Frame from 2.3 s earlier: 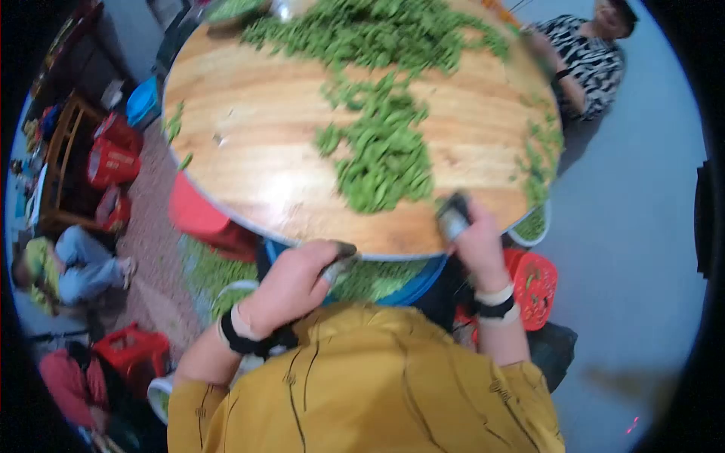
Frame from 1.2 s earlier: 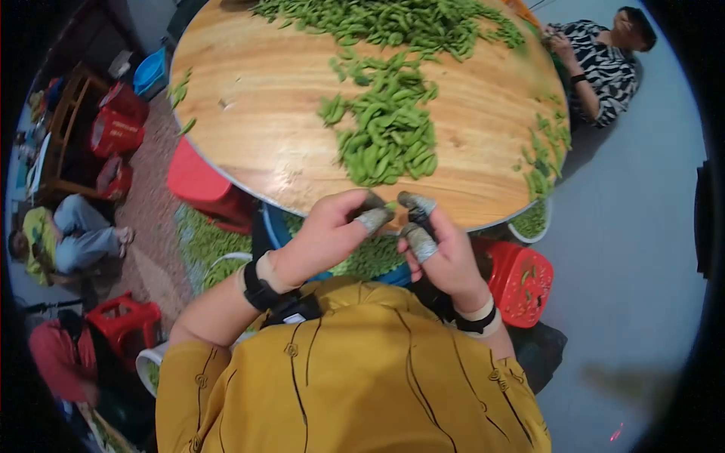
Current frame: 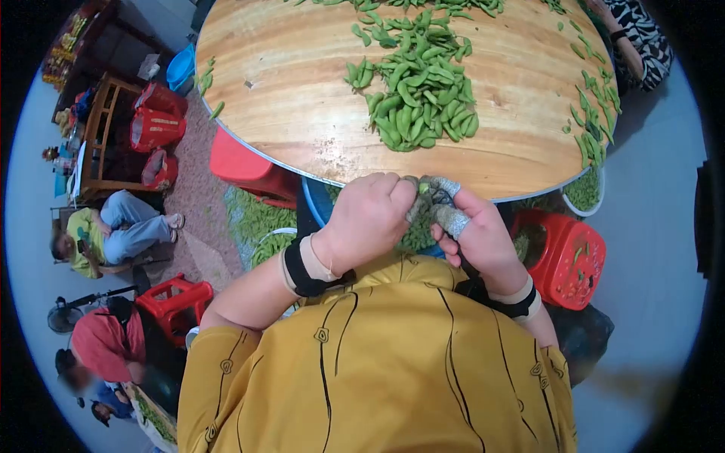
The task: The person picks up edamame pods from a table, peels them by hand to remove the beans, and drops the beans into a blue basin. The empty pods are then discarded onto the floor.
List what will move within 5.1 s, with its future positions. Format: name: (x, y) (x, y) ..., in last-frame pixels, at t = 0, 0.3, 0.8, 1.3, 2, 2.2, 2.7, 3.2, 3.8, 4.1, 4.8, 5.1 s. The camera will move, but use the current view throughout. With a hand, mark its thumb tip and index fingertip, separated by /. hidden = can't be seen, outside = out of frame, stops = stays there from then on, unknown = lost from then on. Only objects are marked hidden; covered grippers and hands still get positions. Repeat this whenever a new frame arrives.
green edamame pod: (424, 188) (425, 204) (423, 214) (426, 215) (429, 225) (422, 222) hidden hidden hidden hidden hidden hidden
green edamame pod: hidden hidden hidden hidden hidden hidden hidden (422, 150) (434, 175) (426, 186) (426, 195) (420, 227)
small black-handled knife: (443, 199) (448, 214) (449, 219) (456, 220) (450, 224) (442, 228) (443, 135) (458, 156) (450, 187) (440, 199) (461, 209) (437, 221)
left hand: (405, 205)/(406, 193) (408, 193)/(420, 209) (405, 224)/(416, 224) (407, 214)/(428, 226) (416, 221)/(423, 235) (413, 230)/(415, 239) (313, 246)/(305, 235) (417, 176)/(426, 180) (411, 191)/(418, 190) (402, 198)/(418, 206) (409, 207)/(418, 214) (403, 236)/(408, 232)
right hand: (440, 214)/(423, 190) (448, 225)/(429, 201) (437, 226)/(442, 208) (433, 228)/(426, 217) (429, 241)/(430, 224) (429, 239)/(439, 224) (428, 146)/(444, 136) (428, 164)/(435, 150) (451, 203)/(434, 176) (449, 203)/(424, 184) (440, 215)/(439, 189) (429, 234)/(438, 217)

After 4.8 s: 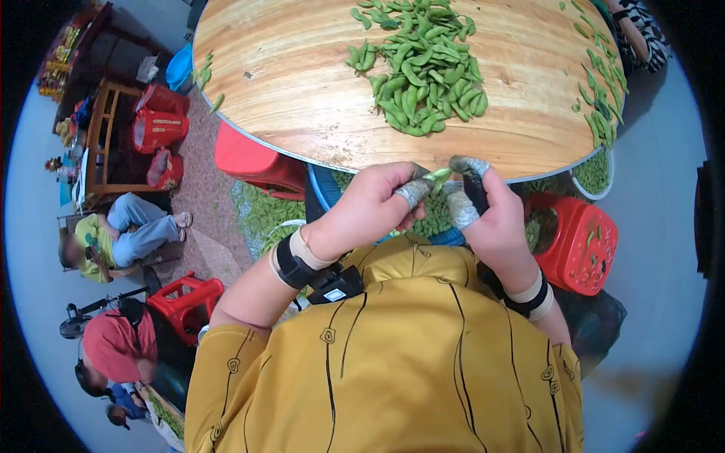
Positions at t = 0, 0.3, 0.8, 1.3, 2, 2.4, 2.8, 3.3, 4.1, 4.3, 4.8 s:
green edamame pod: (437, 177) (433, 210) (425, 209) hidden hidden hidden hidden hidden hidden hidden hidden
green edamame pod: hidden hidden hidden hidden hidden (431, 126) (454, 150) (451, 164) hidden hidden hidden
small black-handled knife: (475, 190) (450, 204) (442, 204) (476, 102) (457, 142) (477, 135) (470, 161) (473, 174) (445, 206) (482, 99) (508, 123)
left hand: (421, 190)/(430, 197) (416, 221)/(420, 216) (410, 220)/(419, 216) (317, 242)/(320, 228) (423, 127)/(442, 139) (425, 140)/(439, 145) (430, 167)/(445, 153) (431, 160)/(451, 176) (339, 240)/(340, 230) (319, 245)/(320, 228) (434, 124)/(446, 113)
right hand: (454, 196)/(450, 169) (442, 218)/(451, 199) (438, 219)/(446, 200) (466, 116)/(475, 104) (454, 146)/(450, 124) (461, 153)/(451, 127) (473, 184)/(450, 142) (475, 192)/(451, 159) (436, 221)/(441, 205) (464, 108)/(476, 99) (487, 137)/(479, 127)

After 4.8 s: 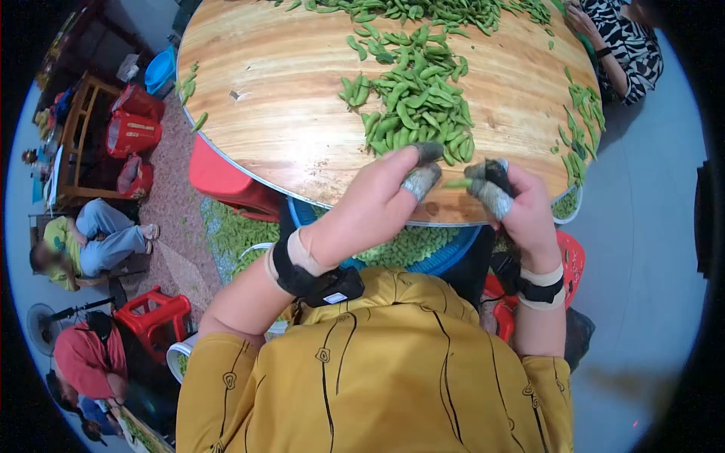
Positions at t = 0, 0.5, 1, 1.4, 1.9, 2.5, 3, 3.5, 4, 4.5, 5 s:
green edamame pod: (458, 183) (449, 183) (441, 221) (429, 214) (421, 235) (404, 237) (412, 244) (419, 251) hidden hidden hidden
green edamame pod: hidden hidden hidden hidden hidden hidden hidden hidden hidden (454, 191) (460, 217)
small black-handled knife: (497, 177) (466, 200) (455, 226) (444, 223) (447, 241) (436, 248) (448, 244) (445, 242) (441, 177) (495, 185) (496, 203)
left hand: (431, 177)/(442, 165) (438, 197)/(442, 199) (425, 238)/(423, 234) (400, 230)/(405, 218) (404, 248)/(409, 243) (387, 244)/(388, 246) (397, 273)/(401, 267) (403, 266)/(404, 267) (259, 278)/(260, 272) (391, 222)/(400, 208) (367, 231)/(375, 220)
right hand: (477, 189)/(469, 178) (463, 216)/(447, 186) (455, 238)/(434, 211) (445, 242)/(424, 211) (436, 247)/(442, 227) (435, 257)/(438, 243) (427, 262)/(421, 250) (421, 256)/(426, 239) (420, 188)/(434, 173) (471, 193)/(468, 185) (488, 207)/(477, 198)

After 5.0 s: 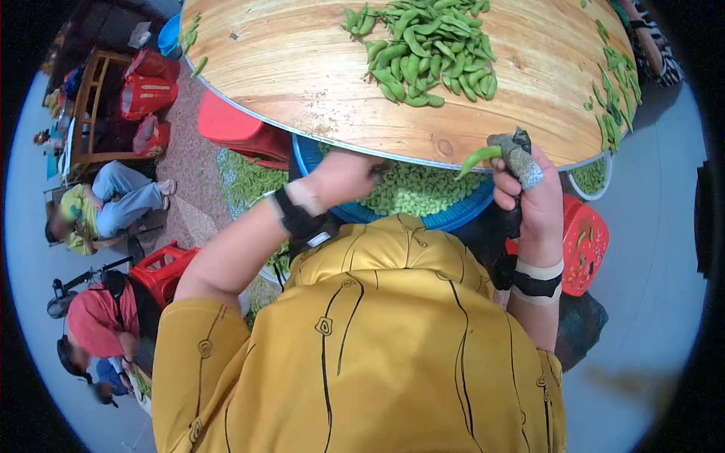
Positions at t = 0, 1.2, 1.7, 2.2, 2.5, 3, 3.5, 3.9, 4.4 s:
green edamame pod: (478, 159) (407, 159) (419, 169) (418, 157) (402, 137) (424, 147) (442, 152) (440, 171) (352, 202)
small black-handled knife: (521, 145) (430, 168) (452, 186) (460, 155) (449, 162) (450, 173) (460, 163) (467, 178) (428, 195)
left hand: (375, 174)/(385, 163) (387, 174)/(402, 168) (394, 156)/(417, 170) (406, 165)/(416, 150) (404, 156)/(416, 135) (406, 163)/(418, 157) (420, 164)/(425, 162) (417, 164)/(426, 172) (342, 206)/(337, 196)
right hand: (512, 149)/(498, 138) (426, 186)/(406, 149) (433, 194)/(420, 165) (432, 168)/(430, 160) (429, 174)/(423, 166) (443, 198)/(433, 155) (458, 174)/(439, 148) (441, 190)/(434, 165) (426, 204)/(428, 183)

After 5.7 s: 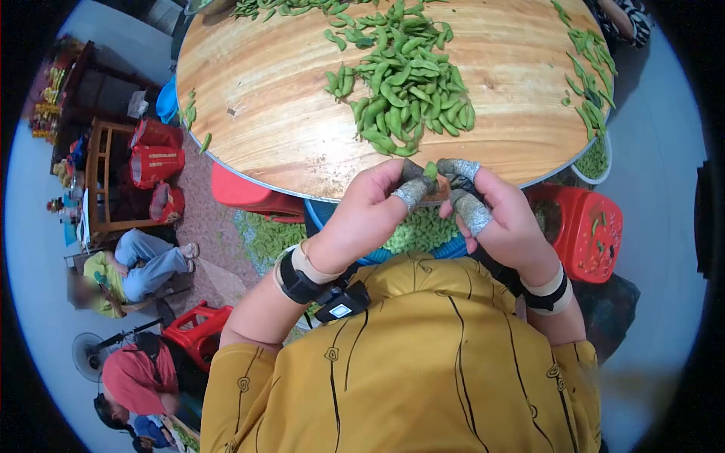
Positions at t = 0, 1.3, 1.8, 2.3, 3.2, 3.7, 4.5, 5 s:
green edamame pod: hidden hidden (448, 137) (438, 158) (433, 196) (432, 207) (417, 228) (370, 251)
small black-handled knife: (462, 185) (432, 161) (484, 136) (478, 166) (452, 200) (473, 221) (443, 237) (447, 239)
left hand: (425, 189)/(432, 184) (315, 269)/(316, 259) (384, 209)/(393, 189) (428, 184)/(434, 174) (407, 219)/(410, 205) (421, 228)/(426, 228) (396, 243)/(396, 241) (358, 267)/(355, 260)
right hand: (463, 206)/(442, 174) (417, 179)/(429, 167) (466, 146)/(466, 137) (472, 184)/(457, 152) (458, 226)/(429, 201) (463, 219)/(459, 196) (445, 248)/(448, 233) (433, 252)/(434, 236)

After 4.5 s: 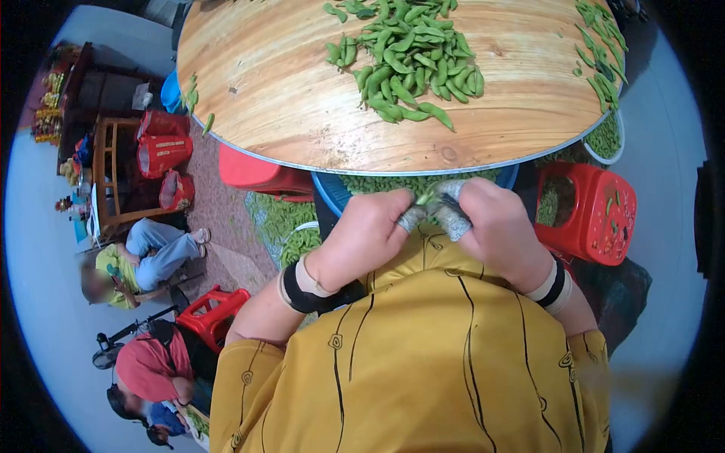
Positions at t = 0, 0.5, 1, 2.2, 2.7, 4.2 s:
green edamame pod: (426, 197) (378, 224) hidden hidden hidden hidden
green edamame pod: (437, 114) (437, 114) (437, 129) (428, 175) (429, 170) hidden
small black-handled knife: (454, 206) (459, 208) (476, 140) hidden hidden (461, 216)
left hand: (404, 214)/(404, 212) (366, 240)/(363, 233) (423, 171)/(425, 171) (424, 190)/(420, 173) (437, 176)/(438, 178) (435, 242)/(437, 243)
right hand: (456, 218)/(459, 203) (443, 222)/(445, 205) (453, 150)/(460, 132) (460, 196)/(436, 177) (470, 196)/(450, 178) (459, 237)/(461, 230)

